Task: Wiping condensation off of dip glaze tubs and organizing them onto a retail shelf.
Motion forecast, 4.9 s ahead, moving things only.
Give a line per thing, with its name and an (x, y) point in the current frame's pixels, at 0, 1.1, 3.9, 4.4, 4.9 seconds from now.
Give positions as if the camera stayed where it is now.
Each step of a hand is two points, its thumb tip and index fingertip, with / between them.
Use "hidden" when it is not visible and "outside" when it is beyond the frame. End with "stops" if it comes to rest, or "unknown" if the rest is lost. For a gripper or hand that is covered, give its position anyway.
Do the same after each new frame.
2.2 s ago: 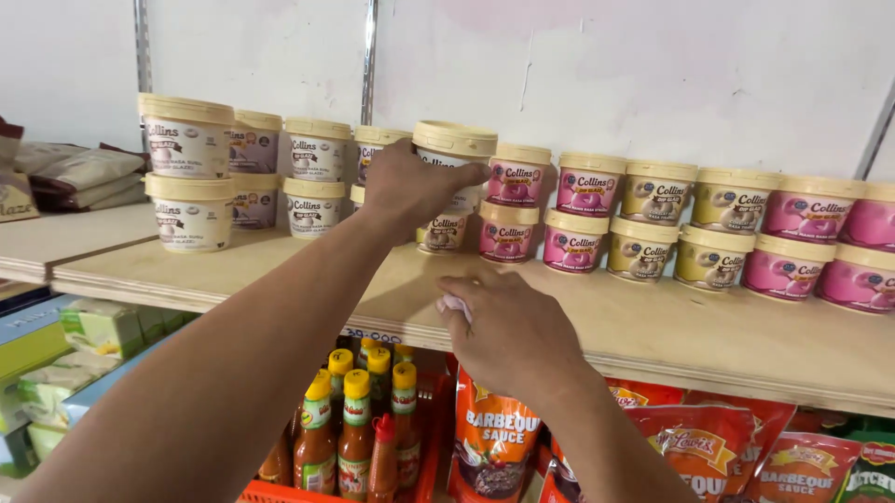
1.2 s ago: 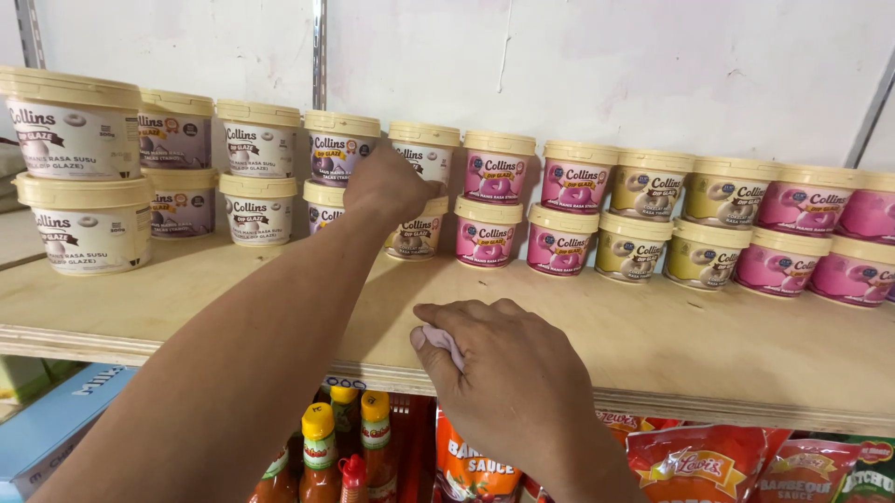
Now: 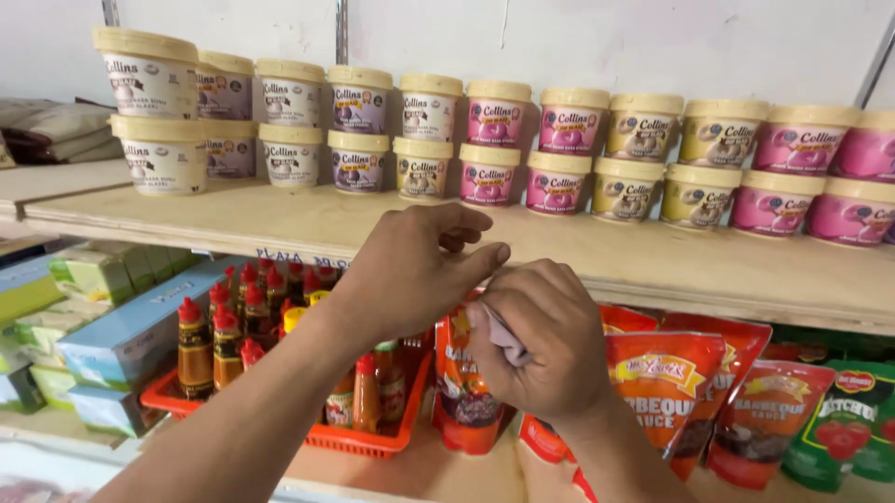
lilac wiping cloth: (503, 335) outside hidden outside outside
left hand: (498, 255)/(477, 230) outside outside outside outside
right hand: (472, 308)/(485, 309) outside unknown

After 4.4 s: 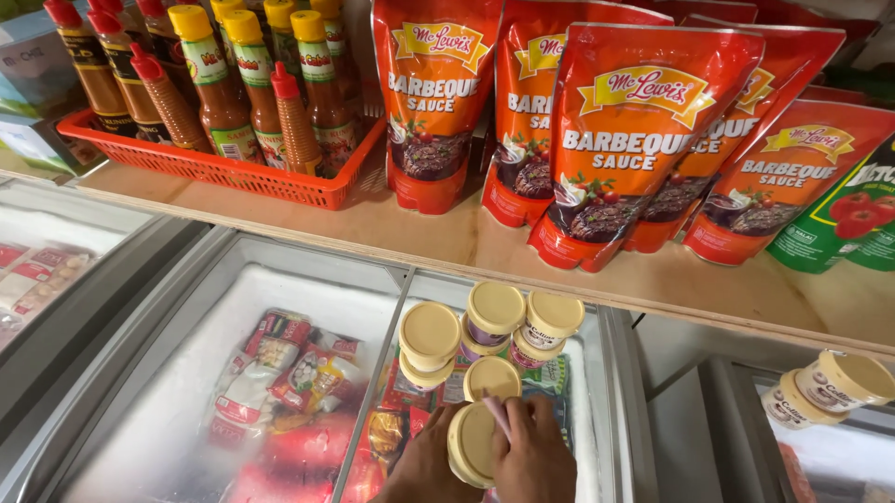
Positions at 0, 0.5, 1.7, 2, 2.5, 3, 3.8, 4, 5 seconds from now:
lilac wiping cloth: (498, 416) (466, 451) (507, 420) (501, 431) (508, 373) (321, 129) outside outside outside
yellow-beige Collins dip glaze tub: (475, 444) (472, 436) (487, 428) (475, 457) (427, 351) outside outside outside outside
left hand: (483, 473)/(483, 410) (482, 468)/(480, 411) (497, 464)/(484, 390) (491, 476)/(490, 400) (447, 401)/(458, 322) outside outside outside outside
right hand: (499, 425)/(506, 401) (472, 453)/(461, 431) (514, 441)/(509, 411) (520, 423)/(499, 416) (516, 329)/(523, 296) outside outside outside outside

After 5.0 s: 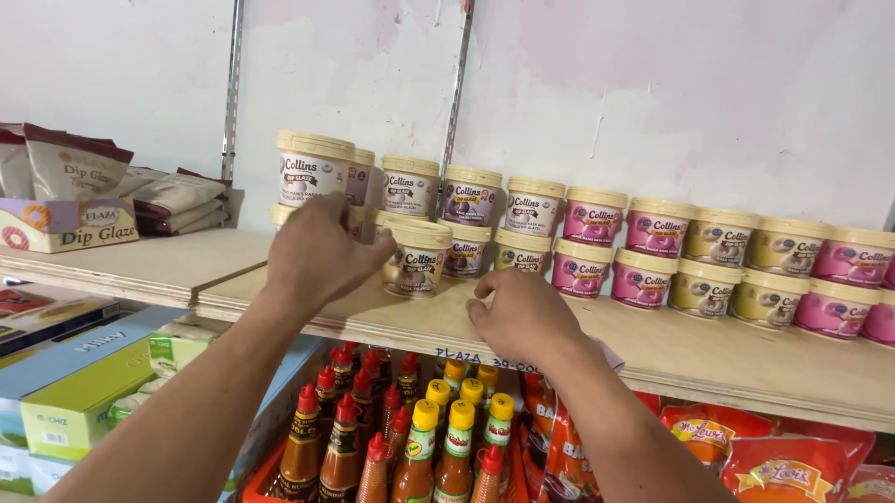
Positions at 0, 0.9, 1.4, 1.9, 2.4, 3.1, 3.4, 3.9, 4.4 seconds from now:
lilac wiping cloth: (607, 355) (501, 302) (540, 316) (552, 320) (568, 324) (603, 337) (682, 353) (699, 351) (699, 351)
yellow-beige Collins dip glaze tub: (415, 257) (480, 265) (517, 273) (531, 274) (545, 277) (550, 282) (552, 281) (547, 277) (543, 276)
stack of two white Collins tubs: (312, 200) (337, 210) (413, 224) (457, 229) stops
left hand: (393, 262)/(352, 254) (350, 275)/(310, 262) (425, 285)/(396, 251) (465, 296)/(421, 270) (478, 305)/(434, 289) (523, 314)/(464, 295) (537, 301)/(496, 287) (472, 311)/(428, 284) (474, 307)/(433, 287)
right hand: (472, 306)/(482, 299) (465, 270)/(495, 236) (503, 280)/(535, 245) (514, 279)/(541, 246) (525, 287)/(558, 249) (574, 300)/(573, 292) (627, 306)/(644, 316) (545, 319)/(552, 291) (535, 319)/(547, 284)

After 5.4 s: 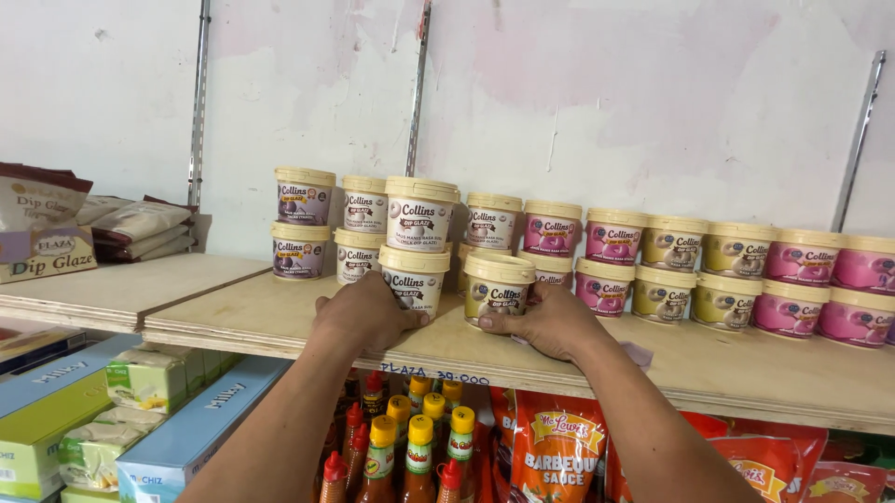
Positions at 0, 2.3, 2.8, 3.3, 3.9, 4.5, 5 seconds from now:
lilac wiping cloth: (633, 355) hidden outside hidden hidden outside outside
left hand: (429, 322)/(387, 301) outside outside outside outside outside outside

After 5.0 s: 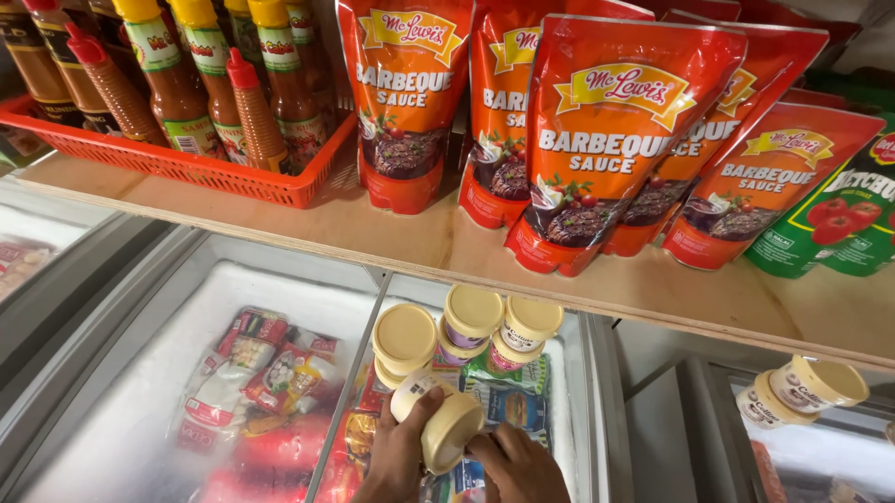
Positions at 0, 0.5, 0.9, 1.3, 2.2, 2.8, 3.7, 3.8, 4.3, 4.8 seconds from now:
lilac wiping cloth: (517, 444) (548, 441) (578, 439) (475, 437) (550, 398) (533, 130) outside outside outside outside
white Collins dip glaze tub: (436, 416) (444, 410) (493, 431) (464, 418) (498, 377) (432, 121) outside outside outside outside
left hand: (430, 387)/(427, 382) (445, 388)/(427, 380) (481, 393)/(478, 390) (444, 386)/(455, 388) (445, 362)/(472, 377) (389, 188)/(366, 44) outside outside outside outside

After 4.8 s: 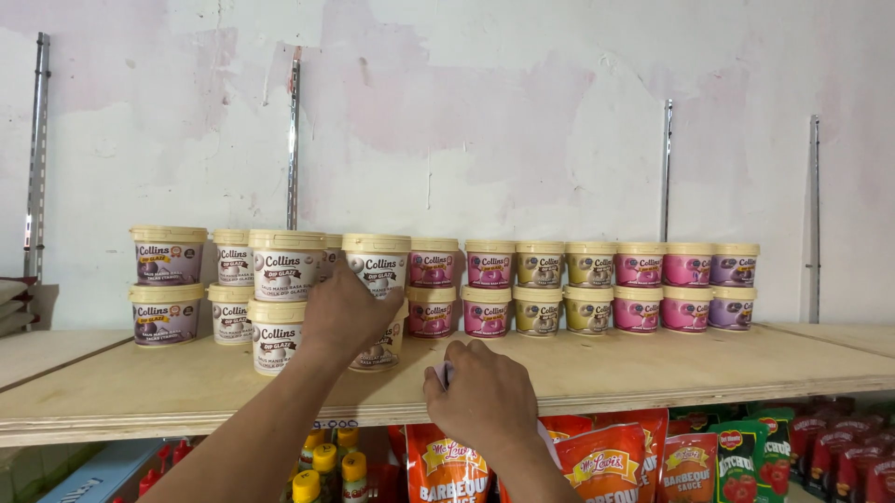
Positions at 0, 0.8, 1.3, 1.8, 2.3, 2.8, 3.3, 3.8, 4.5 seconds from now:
lilac wiping cloth: (443, 374) (444, 371) (450, 373) (496, 365) outside outside outside outside outside
yellow-beige Collins dip glaze tub: (378, 340) (378, 340) (391, 337) (379, 318) (379, 318) hidden hidden hidden hidden
left hand: (399, 294)/(350, 279) (403, 298)/(346, 286) (416, 309)/(334, 268) (451, 366)/(381, 315) outside outside unknown
right hand: (430, 376)/(454, 371) (431, 373)/(454, 373) (434, 372)/(457, 371) (478, 360)/(480, 360) outside outside outside outside outside

